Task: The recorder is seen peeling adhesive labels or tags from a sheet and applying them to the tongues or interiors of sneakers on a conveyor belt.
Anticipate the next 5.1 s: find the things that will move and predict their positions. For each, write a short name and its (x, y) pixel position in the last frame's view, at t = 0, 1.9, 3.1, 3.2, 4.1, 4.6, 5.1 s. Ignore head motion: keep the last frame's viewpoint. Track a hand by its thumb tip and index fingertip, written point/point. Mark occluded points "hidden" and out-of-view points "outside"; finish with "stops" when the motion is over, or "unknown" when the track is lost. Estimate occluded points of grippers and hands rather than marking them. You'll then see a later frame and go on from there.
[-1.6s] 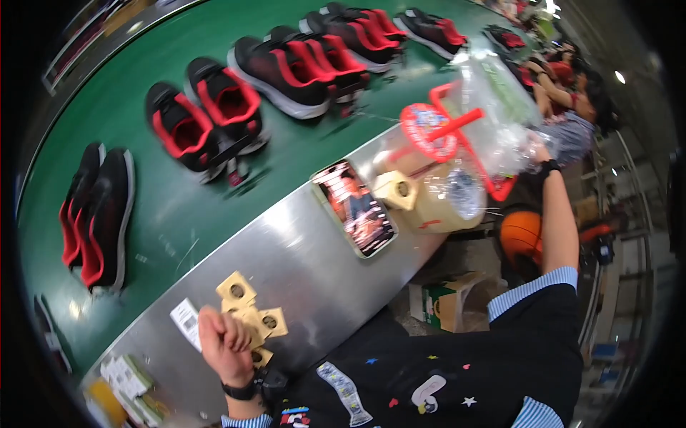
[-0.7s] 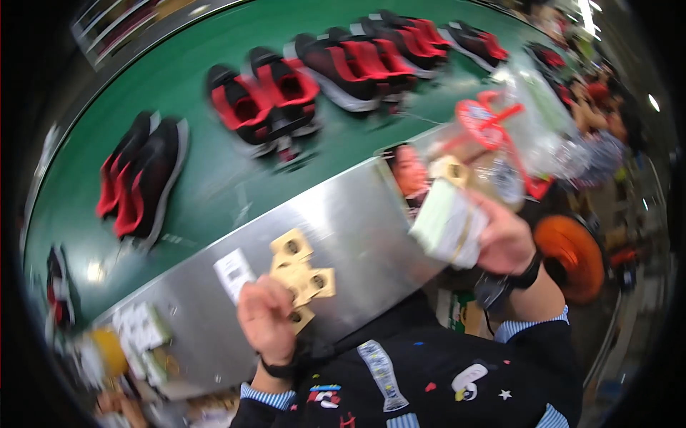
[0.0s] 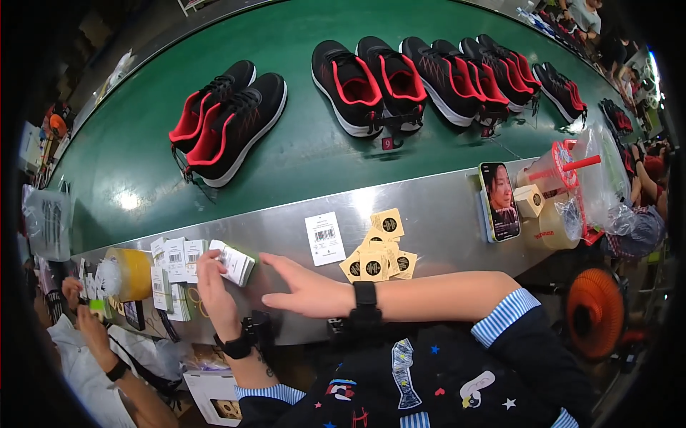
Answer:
stack of white barcode tags: (233, 262) (276, 238) stops
pair of black and red sneakers: (370, 88) (370, 88) (370, 88) (370, 88) (310, 110) (297, 113) (291, 115)
white barcode tag: (325, 238) (388, 236) (421, 189) (415, 184) hidden hidden hidden
tan tag with black logo: (387, 224) (394, 217) (409, 179) (405, 176) hidden hidden hidden
left hand: (206, 263)/(218, 274) (370, 225)/(370, 216) (401, 172)/(403, 169) (393, 163)/(392, 163) (309, 172)/(294, 151) (305, 114)/(307, 106) (288, 119)/(282, 114)
right hand: (265, 300)/(260, 253) (404, 218)/(408, 220) (423, 176)/(420, 148) (418, 168)/(411, 157) (349, 107)/(349, 108) (325, 107)/(325, 107) (306, 118)/(305, 116)

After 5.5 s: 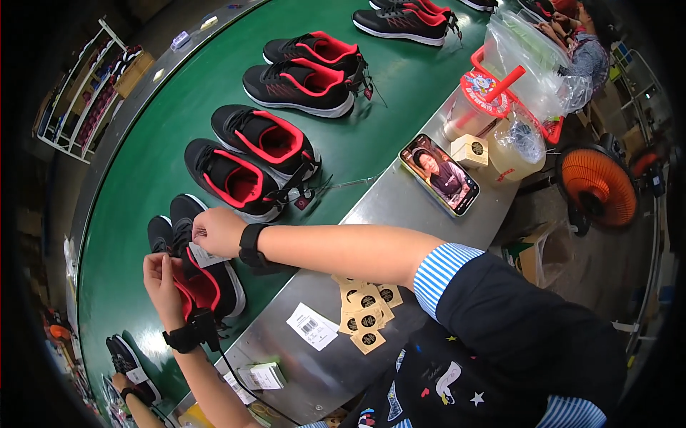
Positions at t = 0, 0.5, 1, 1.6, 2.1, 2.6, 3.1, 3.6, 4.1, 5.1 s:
pair of black and red sneakers: (195, 262) (190, 270) (186, 277) (182, 291) stops
white barcode tag: (206, 255) (205, 270) (203, 275) (197, 286) stops
white barcode tag: (312, 326) (312, 326) (312, 326) (313, 325) (303, 319) (329, 291) (321, 265) (330, 255) (329, 250) (335, 245)
tan tag with black logo: (349, 274) (349, 274) (349, 274) (349, 274) (344, 274) (333, 270) (307, 257) hidden hidden hidden
left hand: (167, 257)/(171, 261) (190, 268)/(177, 251) (190, 275)/(176, 267) (319, 337)/(294, 310) (295, 319)/(283, 306) (320, 284)/(324, 275) (313, 264)/(303, 243) (316, 254)/(305, 248) (323, 257)/(316, 250) (318, 248)/(309, 239)
right hand: (198, 239)/(200, 238) (195, 260)/(193, 259) (194, 273)/(194, 271) (319, 255)/(307, 243) (350, 269)/(344, 255) (343, 270)/(346, 264) (346, 227)/(335, 229) (342, 240)/(332, 230) (337, 241)/(325, 227) (336, 232)/(317, 223)

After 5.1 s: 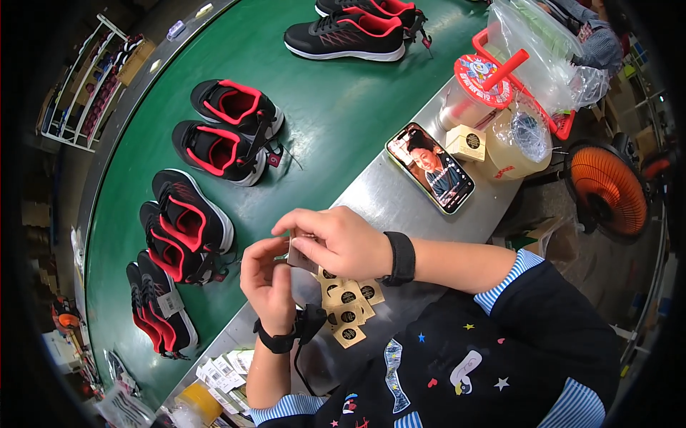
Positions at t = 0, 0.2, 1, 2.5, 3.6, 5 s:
pair of black and red sneakers: (228, 131) (228, 131) (228, 131) (216, 193) (216, 206) (195, 230)
left hand: (286, 256)/(277, 246) (294, 255)/(284, 242) (281, 247)/(281, 243) (249, 257)/(229, 233) (209, 212)/(204, 209) (198, 223)/(175, 205)
right hand: (301, 242)/(282, 233) (303, 237)/(285, 225) (303, 252)/(281, 235) (254, 167)/(256, 164) (224, 196)/(223, 195) (189, 213)/(199, 218)

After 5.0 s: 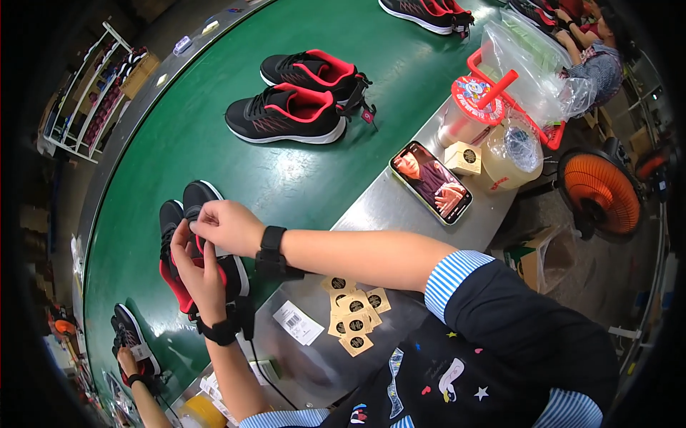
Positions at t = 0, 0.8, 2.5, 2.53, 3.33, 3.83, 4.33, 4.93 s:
stack of white barcode tags: (265, 370) (265, 370) (252, 373) (251, 373) (250, 320) (256, 312) (260, 308) (283, 326)
pair of black and red sneakers: (202, 248) (164, 323) stops
yellow rubber band: hidden hidden hidden hidden (258, 323) (264, 316) (266, 322) (255, 377)
left hand: (203, 241)/(181, 223) (298, 302)/(316, 317) (270, 374)/(222, 361) (270, 374)/(224, 361) (296, 329)/(228, 327) (265, 325)/(253, 324) (263, 324)/(259, 325) (244, 353)/(244, 352)
right hand: (195, 231)/(204, 237) (311, 151)/(328, 188) (247, 329)/(255, 329) (247, 330)/(256, 330) (274, 351)/(249, 317) (273, 335)/(258, 285) (284, 318)/(266, 286) (295, 320)/(259, 296)

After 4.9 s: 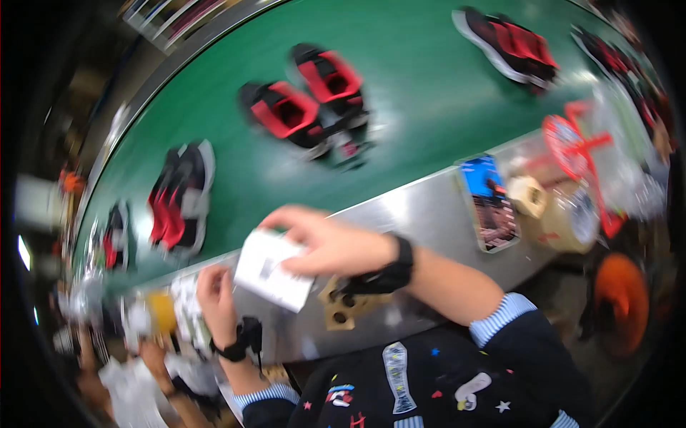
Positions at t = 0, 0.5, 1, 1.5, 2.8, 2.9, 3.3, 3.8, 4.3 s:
stack of white barcode tags: (274, 270) (292, 235) (274, 276) (282, 272) (292, 273) (293, 274) (290, 272) stops
yellow rubber band: (223, 304) (206, 326) (206, 326) hidden hidden hidden hidden hidden hidden
left hand: (225, 277)/(225, 276) (195, 325)/(195, 324) (245, 305)/(233, 265) (273, 272)/(264, 250) (301, 294)/(293, 265) (301, 294)/(293, 265) (294, 291)/(276, 241) (202, 236)/(213, 219) (208, 234)/(221, 218)
right hand: (288, 270)/(266, 229) (297, 232)/(283, 190) (280, 283)/(266, 233) (300, 200)/(287, 186) (301, 193)/(285, 179) (301, 191)/(286, 177) (305, 177)/(289, 166) (355, 176)/(349, 165) (347, 179)/(339, 168)

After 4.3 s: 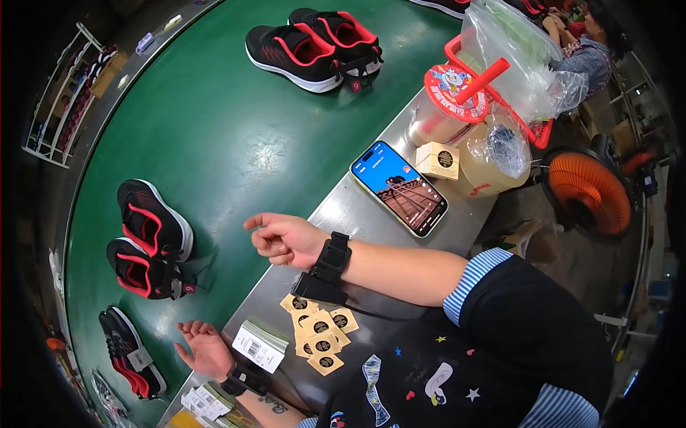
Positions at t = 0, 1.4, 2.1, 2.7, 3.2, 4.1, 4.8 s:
right hand: (259, 233)/(248, 227) (254, 237)/(247, 234) (257, 241)/(248, 237) (258, 241)/(248, 238) (261, 242)/(250, 237) (255, 243)/(248, 239) (255, 243)/(243, 243)

